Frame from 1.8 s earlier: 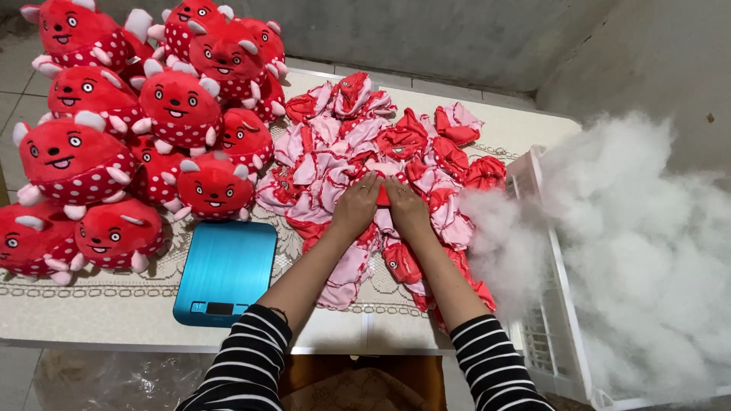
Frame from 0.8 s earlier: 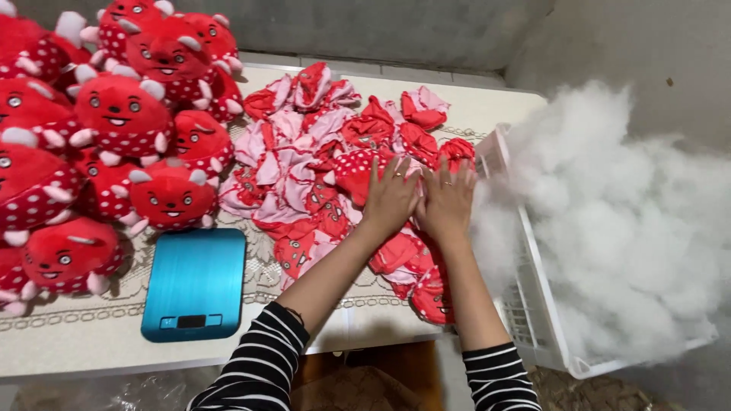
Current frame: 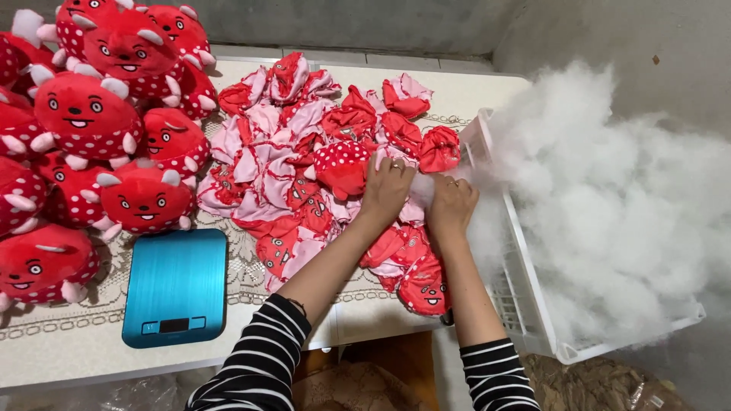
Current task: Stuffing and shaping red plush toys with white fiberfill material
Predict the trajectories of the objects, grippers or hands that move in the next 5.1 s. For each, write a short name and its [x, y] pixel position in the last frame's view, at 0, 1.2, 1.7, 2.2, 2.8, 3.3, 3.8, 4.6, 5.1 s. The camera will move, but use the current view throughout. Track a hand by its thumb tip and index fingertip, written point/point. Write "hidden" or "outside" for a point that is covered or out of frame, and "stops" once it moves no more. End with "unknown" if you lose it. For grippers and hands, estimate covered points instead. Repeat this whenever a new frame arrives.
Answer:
red polka-dot plush toy: [348, 168] [343, 167] [341, 167] [338, 165] stops
small tuft of white fiberfill: [424, 187] [396, 171] [360, 169] [345, 182] [342, 186] [340, 190] hidden hidden hidden
left hand: [408, 180]/[409, 173] [384, 168]/[380, 161] [351, 182]/[345, 138] [336, 168]/[343, 146] [335, 179]/[337, 150] [334, 172]/[332, 145] [338, 176]/[339, 151] [328, 173]/[325, 147] [335, 184]/[334, 165]
right hand: [434, 192]/[433, 180] [397, 190]/[400, 143] [378, 164]/[367, 156] [347, 187]/[341, 175] [350, 175]/[345, 168] [346, 195]/[338, 181] [341, 153]/[337, 142] [335, 179]/[332, 173] [330, 162]/[323, 152]

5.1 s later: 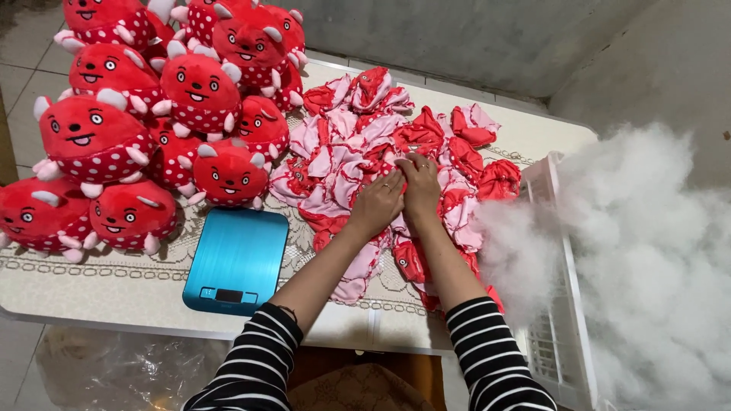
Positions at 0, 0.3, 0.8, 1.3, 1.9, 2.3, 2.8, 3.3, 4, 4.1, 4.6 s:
left hand: [402, 194]/[405, 177] [381, 196]/[398, 163] [392, 195]/[408, 165] [382, 196]/[404, 171] [396, 209]/[396, 189] [394, 201]/[401, 167] [393, 203]/[396, 189] [390, 200]/[399, 174] [393, 205]/[397, 187] [400, 205]/[404, 178] [394, 201]/[396, 192]
right hand: [401, 173]/[397, 162] [406, 187]/[406, 153] [404, 168]/[407, 155] [403, 186]/[420, 149] [406, 178]/[397, 168] [395, 193]/[395, 166] [405, 175]/[398, 165] [411, 200]/[401, 159] [416, 194]/[418, 155] [419, 200]/[414, 167] [412, 178]/[411, 179]

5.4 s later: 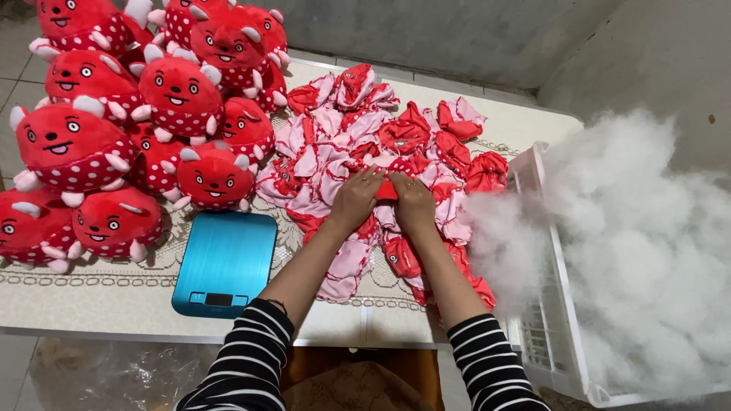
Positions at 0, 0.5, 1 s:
left hand: [378, 192]/[386, 179] [373, 175]/[383, 173] [384, 194]/[386, 170]

